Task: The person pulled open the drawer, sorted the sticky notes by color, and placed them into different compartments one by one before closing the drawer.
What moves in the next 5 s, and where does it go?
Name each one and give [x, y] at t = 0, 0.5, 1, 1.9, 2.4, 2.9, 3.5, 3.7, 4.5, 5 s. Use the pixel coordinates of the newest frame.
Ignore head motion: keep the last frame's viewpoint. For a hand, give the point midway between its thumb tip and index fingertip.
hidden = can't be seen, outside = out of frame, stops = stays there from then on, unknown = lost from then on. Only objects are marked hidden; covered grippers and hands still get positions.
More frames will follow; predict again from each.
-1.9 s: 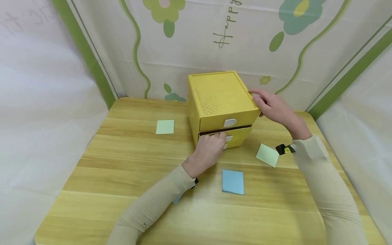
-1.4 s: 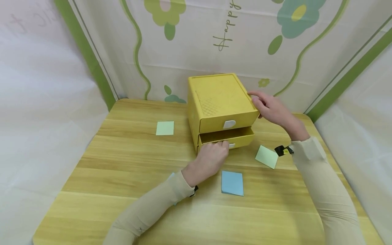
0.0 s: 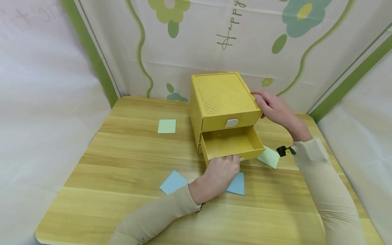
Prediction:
blue sticky note pad: [236, 184] [236, 184] [236, 184] [236, 184] [236, 184] [238, 186] [239, 186] [239, 187] [249, 190] [248, 153]
left hand: [234, 166] [236, 166] [238, 173] [236, 180] [232, 179] [232, 183] [233, 182] [233, 180] [245, 182] [242, 147]

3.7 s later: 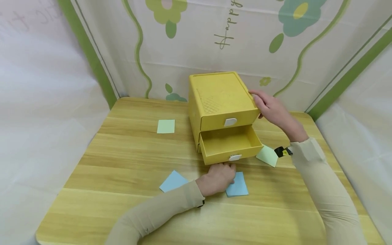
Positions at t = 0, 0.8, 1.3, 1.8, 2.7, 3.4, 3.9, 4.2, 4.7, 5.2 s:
blue sticky note pad: [238, 185] [248, 187] [246, 151] [243, 133] [246, 138] [246, 141] [245, 142] [244, 142] stops
left hand: [232, 179] [244, 180] [240, 145] [237, 127] [239, 132] [238, 137] [235, 143] [235, 145] [232, 144] [237, 143]

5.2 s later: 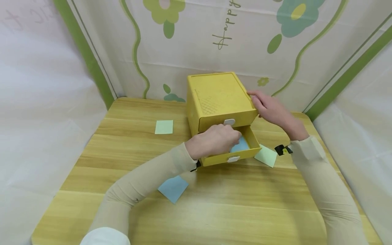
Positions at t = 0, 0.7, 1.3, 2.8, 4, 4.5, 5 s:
blue sticky note pad: [173, 189] [173, 189] [173, 189] [173, 189] [175, 189] [176, 191] [180, 183]
left hand: [236, 144] [235, 145] [218, 150] [184, 178] [176, 181] [176, 183] [181, 175]

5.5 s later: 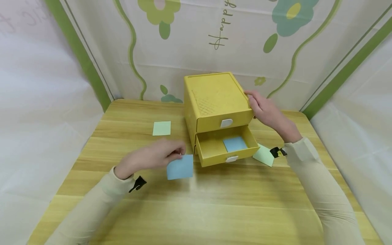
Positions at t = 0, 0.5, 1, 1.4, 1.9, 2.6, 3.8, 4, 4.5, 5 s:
blue sticky note pad: [180, 167] [191, 147] [206, 140] [216, 138] [221, 145] [217, 149] [213, 149] stops
left hand: [181, 159] [191, 138] [208, 129] [220, 130] [224, 137] [218, 143] [210, 147] [212, 144] [216, 145] [222, 147]

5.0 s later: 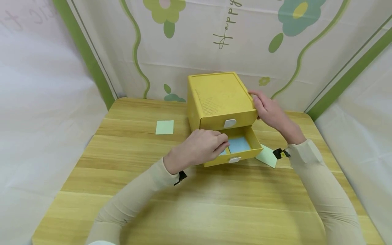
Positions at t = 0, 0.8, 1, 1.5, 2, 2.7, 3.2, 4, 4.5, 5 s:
yellow middle drawer: [233, 153] [233, 153] [233, 153] [233, 150] [232, 148] [232, 140] [234, 137] [234, 135] [225, 136] [225, 136]
left hand: [225, 148] [237, 167] [237, 168] [231, 166] [230, 162] [227, 149] [225, 141] [225, 138] [228, 144] [223, 147]

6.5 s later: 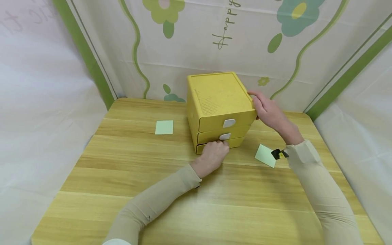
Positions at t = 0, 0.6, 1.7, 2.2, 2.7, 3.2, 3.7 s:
yellow bottom drawer: [231, 144] [229, 146] [225, 156] stops
left hand: [222, 149] [222, 155] [228, 169] [227, 170] [227, 169] [221, 158] [203, 150]

